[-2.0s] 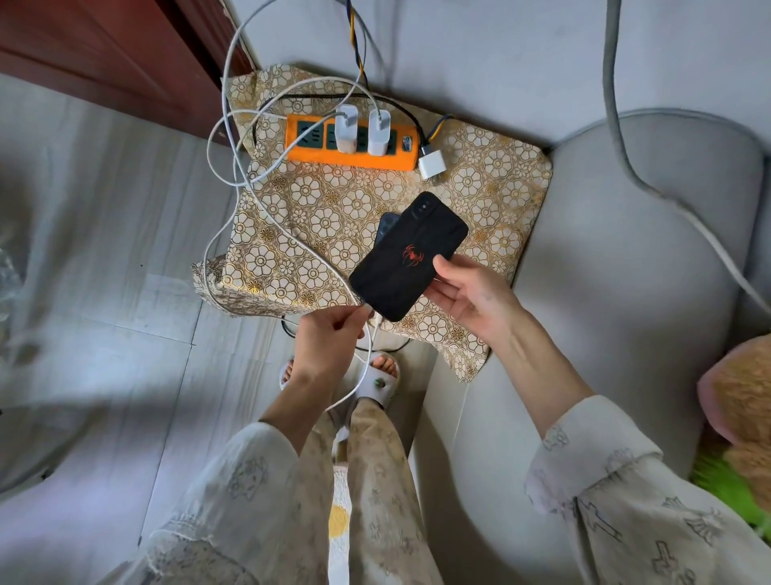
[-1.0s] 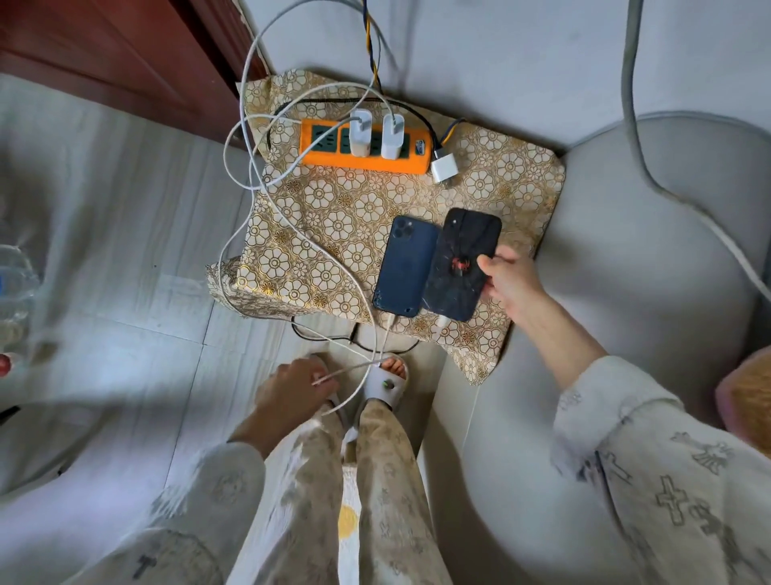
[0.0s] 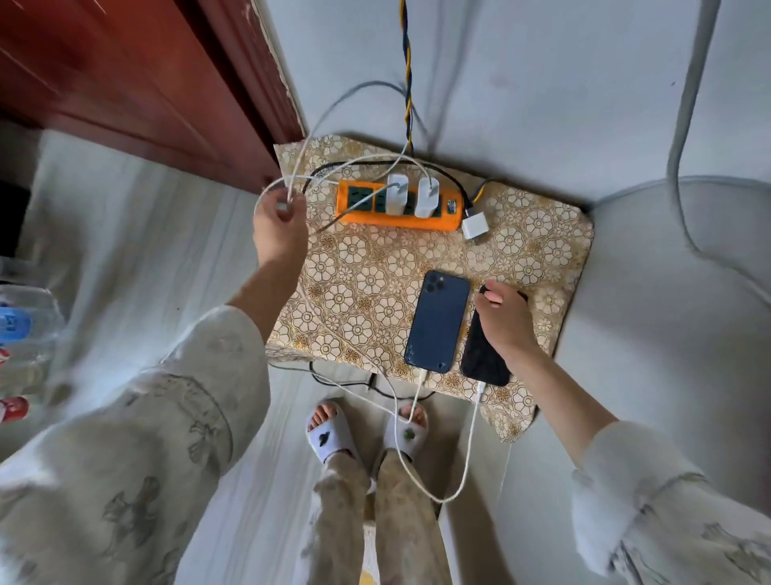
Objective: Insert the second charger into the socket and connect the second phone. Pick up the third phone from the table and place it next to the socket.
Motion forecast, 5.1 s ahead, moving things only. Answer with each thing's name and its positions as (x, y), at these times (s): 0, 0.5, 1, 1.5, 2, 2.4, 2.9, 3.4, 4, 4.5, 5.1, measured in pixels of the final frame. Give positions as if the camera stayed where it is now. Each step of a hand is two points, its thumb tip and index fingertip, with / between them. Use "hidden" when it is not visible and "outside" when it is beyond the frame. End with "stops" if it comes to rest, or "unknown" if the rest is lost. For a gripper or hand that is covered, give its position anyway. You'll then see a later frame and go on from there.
white charging cable: (290, 197) (109, 369) (202, 415) (332, 328) (272, 390) (219, 463) stops
left hand: (298, 198)/(296, 193) (236, 413)/(255, 424) (235, 428)/(239, 430) (304, 363)/(319, 326) (205, 488)/(217, 463) outside unknown
right hand: (479, 291)/(484, 278) (365, 306)/(362, 307) (328, 310)/(337, 297) (340, 316)/(342, 315) (254, 404)/(249, 378) outside unknown

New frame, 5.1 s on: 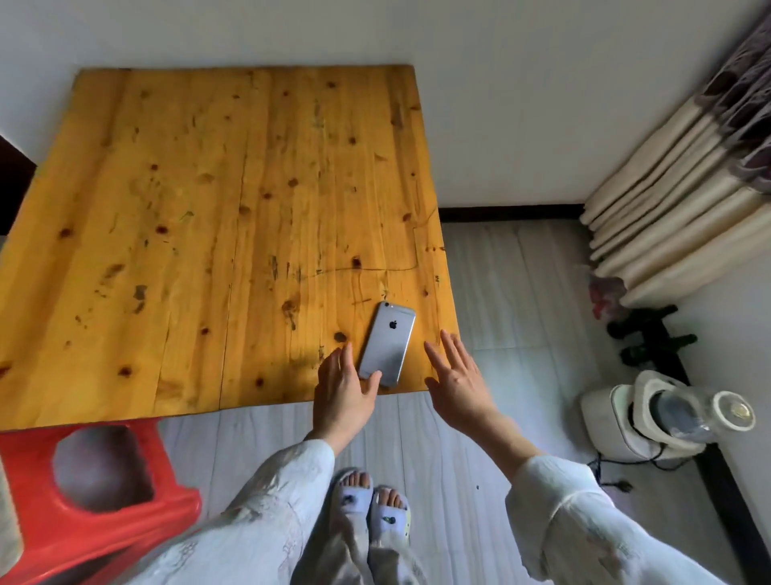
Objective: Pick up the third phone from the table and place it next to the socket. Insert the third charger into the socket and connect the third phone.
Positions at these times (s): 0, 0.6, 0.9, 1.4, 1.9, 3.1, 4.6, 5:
silver iPhone: (387, 344) (407, 358) (457, 435) outside hidden hidden hidden hidden
left hand: (376, 369)/(344, 338) (396, 368)/(388, 361) (441, 446)/(442, 435) outside unknown
right hand: (426, 374)/(429, 333) (452, 396)/(456, 378) (504, 455)/(490, 447) outside unknown

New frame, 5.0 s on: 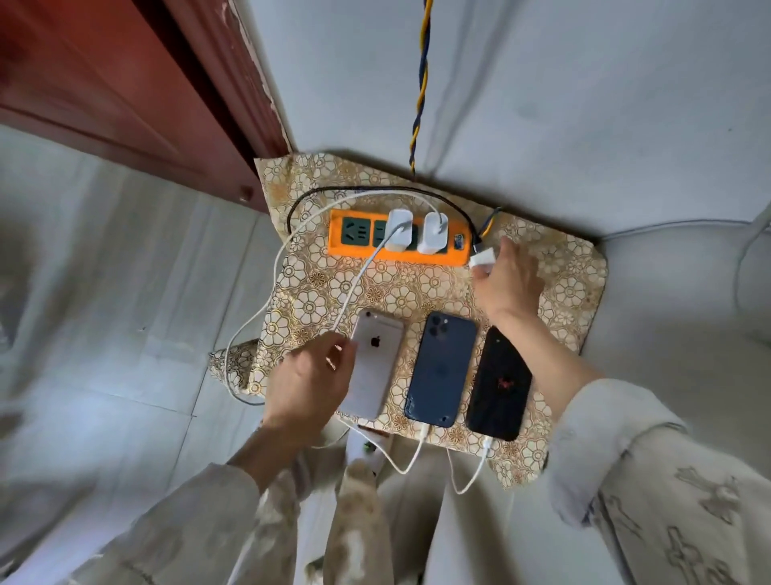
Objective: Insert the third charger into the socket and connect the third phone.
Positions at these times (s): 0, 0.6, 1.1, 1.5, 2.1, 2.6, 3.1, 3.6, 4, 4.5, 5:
small white square charger: (483, 259) (400, 173) (328, 198) (347, 226) (354, 223) (350, 224) (360, 223) (365, 227) (370, 227) (362, 225) (359, 231)
black multi-head charging cable: (289, 220) (260, 237) (282, 202) (309, 232) (314, 220) hidden hidden hidden hidden (332, 237) (289, 263)
left hand: (350, 340)/(349, 348) (377, 186)/(368, 130) (314, 179)/(309, 178) (339, 208)/(332, 214) (346, 204)/(341, 211) (342, 206)/(333, 210) (350, 230)/(354, 210) (361, 236)/(354, 211) (358, 230)/(358, 218) (354, 241)/(352, 207) (274, 267)/(280, 266)
right hand: (480, 266)/(501, 243) (405, 192)/(400, 147) (423, 220)/(431, 182) (420, 241)/(427, 193) (425, 241)/(431, 198) (425, 241)/(431, 198) (420, 252)/(439, 199) (416, 250)/(437, 200) (417, 247)/(438, 199) (423, 261)/(444, 214) (303, 354)/(308, 319)

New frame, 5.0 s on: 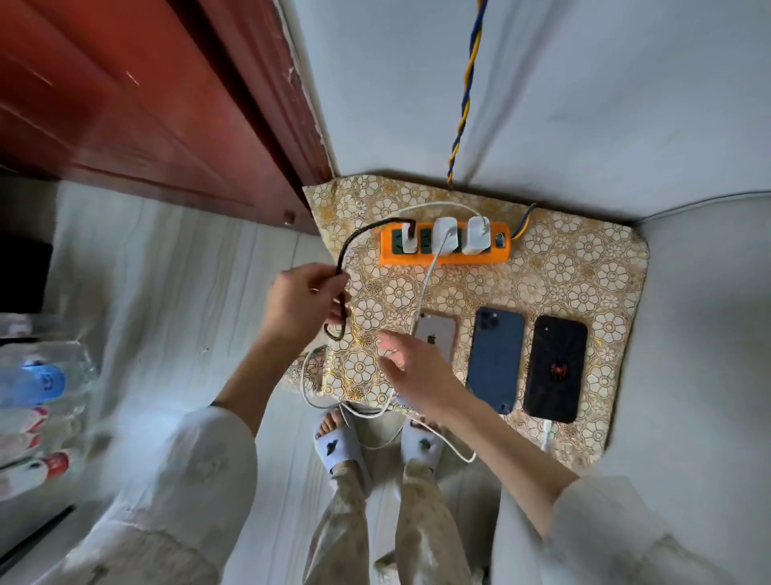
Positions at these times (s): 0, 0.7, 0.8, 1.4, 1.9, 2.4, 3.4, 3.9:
black multi-head charging cable: (340, 277) (324, 327) (317, 329) (225, 345) (200, 506) hidden hidden hidden
left hand: (343, 281)/(347, 280) (271, 301)/(301, 270) (282, 362)/(313, 335) (142, 295)/(177, 311) (204, 530)/(223, 525) unknown
right hand: (374, 355)/(373, 325) (312, 333)/(304, 335) (313, 325)/(302, 327) (274, 403)/(262, 390) (222, 531)/(187, 480) unknown

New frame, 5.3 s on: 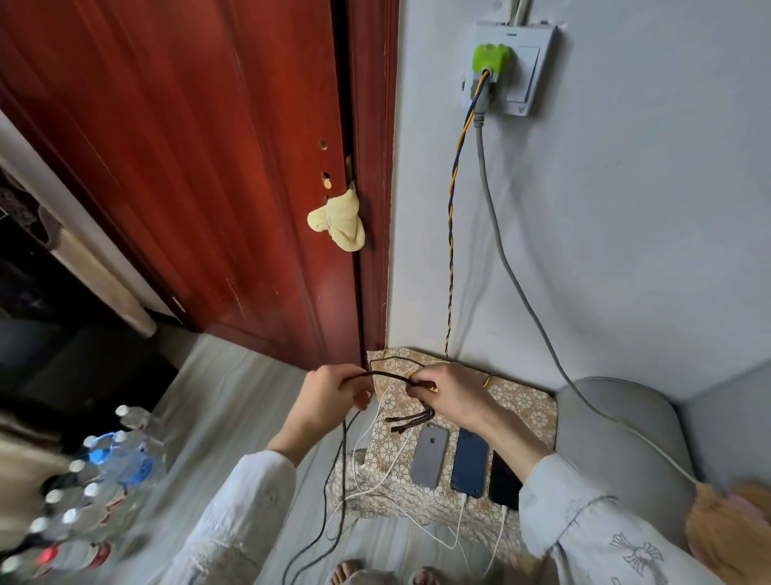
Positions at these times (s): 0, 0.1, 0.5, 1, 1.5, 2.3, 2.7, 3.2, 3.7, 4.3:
black multi-head charging cable: (373, 374) (375, 373) (335, 369) (368, 380) (397, 409) (394, 462) (394, 482) (366, 480) (364, 482) (372, 468)
left hand: (364, 377)/(372, 396) (359, 375)/(370, 389) (327, 376)/(334, 377) (383, 379)/(389, 380) (397, 420)/(403, 408) (380, 387)/(381, 385) (384, 426)/(385, 428) (365, 466)/(368, 464) (365, 470)/(366, 469) (394, 469)/(400, 464)
right hand: (406, 388)/(401, 383) (408, 391)/(406, 388) (434, 390)/(431, 381) (430, 356)/(431, 362) (406, 352)/(396, 352) (394, 416)/(388, 419) (382, 447)/(381, 452) (420, 446)/(435, 450) (424, 449)/(440, 454) (440, 454)/(438, 453)

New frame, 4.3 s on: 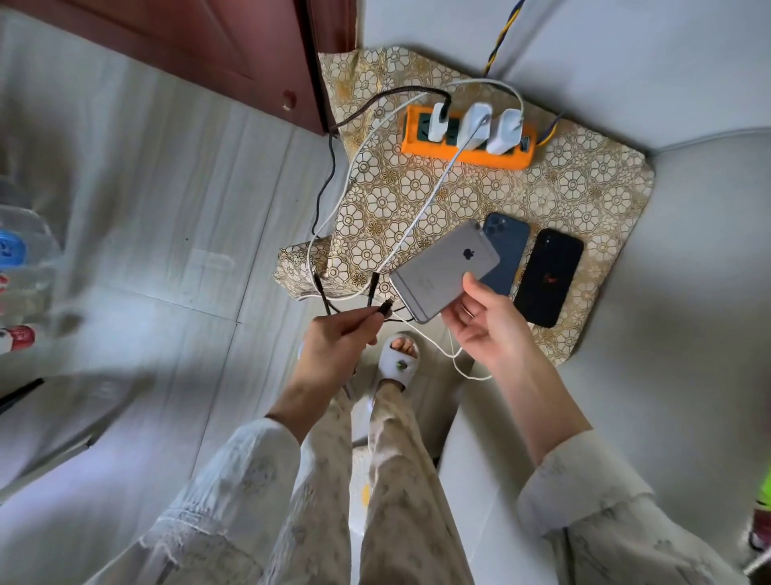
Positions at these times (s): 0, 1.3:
left hand: (379, 312)/(392, 309) (375, 324)/(395, 328)
right hand: (460, 276)/(456, 274) (445, 273)/(451, 274)

